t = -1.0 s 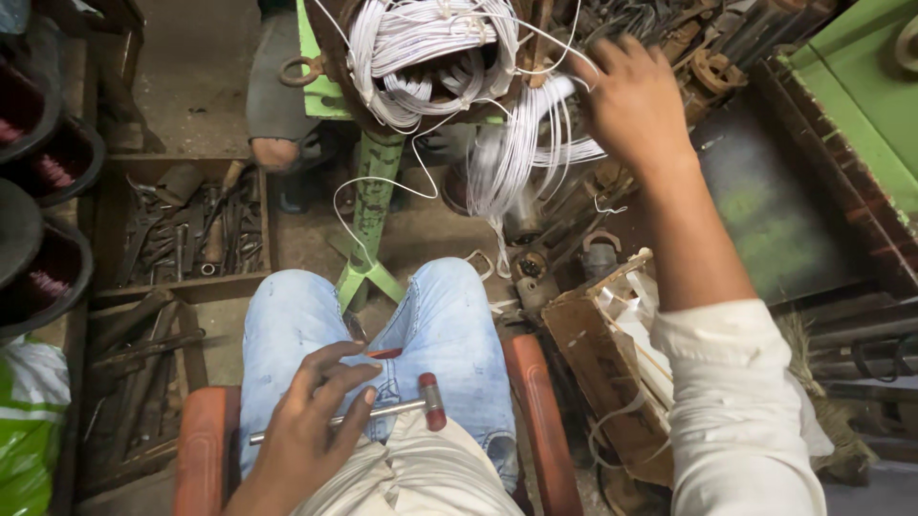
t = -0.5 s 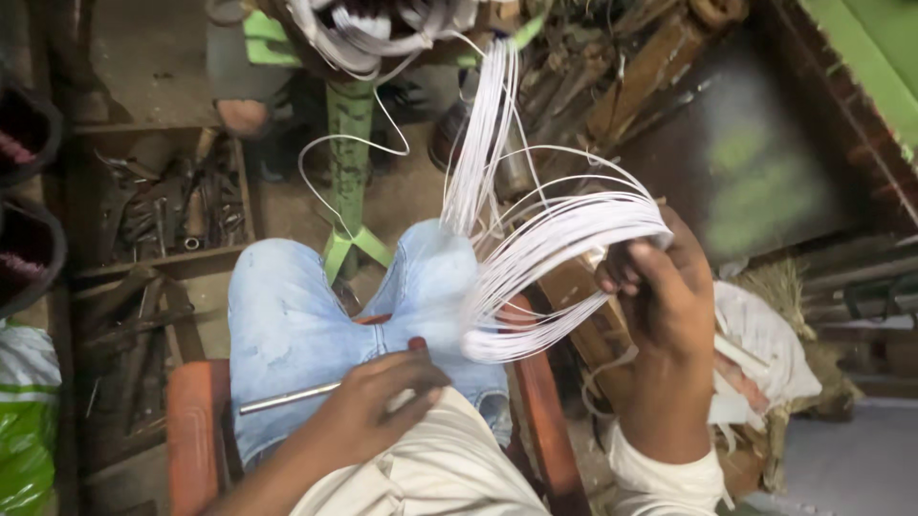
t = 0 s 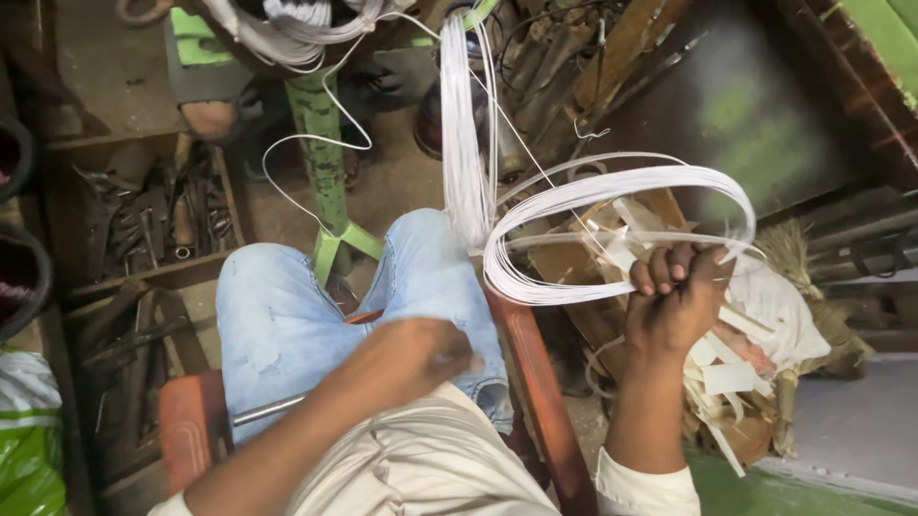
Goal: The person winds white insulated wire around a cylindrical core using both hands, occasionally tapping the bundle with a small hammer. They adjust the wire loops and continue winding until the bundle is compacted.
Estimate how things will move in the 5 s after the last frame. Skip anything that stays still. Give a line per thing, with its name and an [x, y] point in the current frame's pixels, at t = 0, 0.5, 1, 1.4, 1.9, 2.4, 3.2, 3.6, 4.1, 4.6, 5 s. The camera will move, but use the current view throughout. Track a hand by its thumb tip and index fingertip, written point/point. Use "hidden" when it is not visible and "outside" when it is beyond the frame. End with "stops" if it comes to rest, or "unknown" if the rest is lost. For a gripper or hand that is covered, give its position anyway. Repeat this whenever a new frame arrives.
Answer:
coil of white insulated wire: [617, 234] [587, 217] [575, 258] [552, 313] [503, 313] [415, 336] [382, 268] [311, 301] [397, 347] [386, 349] [416, 336]
coil of white insulated wire: [468, 129] [477, 115] [536, 124] [513, 102] [438, 116] stops
left hand: [472, 359]/[468, 346] [456, 133]/[471, 110] [470, 87]/[491, 58] [493, 92]/[504, 67] [382, 284]/[412, 280] [389, 408]/[417, 352] [291, 324]/[363, 314] [118, 387]/[221, 425] [323, 335]/[352, 349] [324, 352]/[345, 372] [378, 392]/[401, 358]
right hand: [723, 247]/[714, 237] [661, 221]/[652, 220] [602, 230]/[590, 230] [597, 280]/[581, 281] [573, 301]/[561, 313] [476, 329]/[461, 348] [429, 362]/[430, 338] [453, 389]/[444, 386] [481, 385]/[454, 358] [431, 303]/[409, 249] [453, 272]/[445, 252]

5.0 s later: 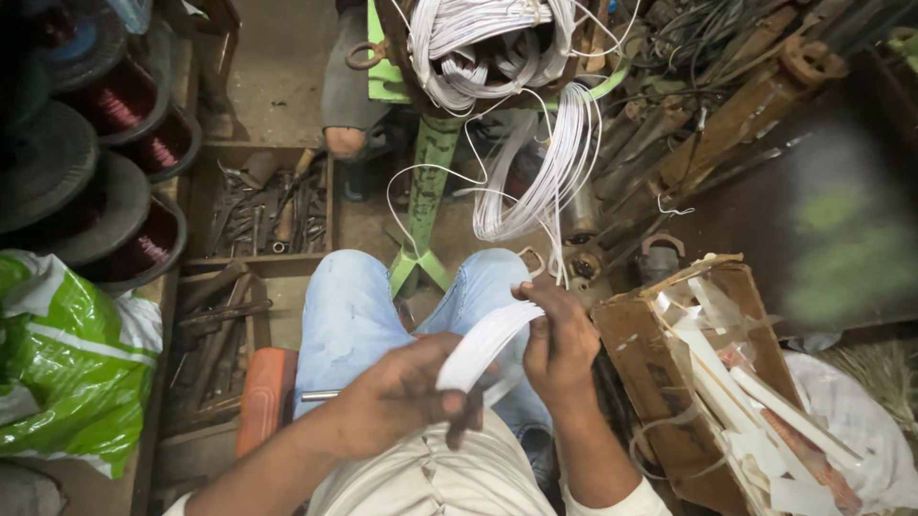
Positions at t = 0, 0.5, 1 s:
coil of white insulated wire: [491, 351] [469, 347] [465, 304]
left hand: [453, 389]/[475, 367] [423, 360]/[468, 320] [420, 295]/[445, 203]
right hand: [531, 303]/[529, 283] [504, 301]/[511, 292] [489, 408]/[567, 304]

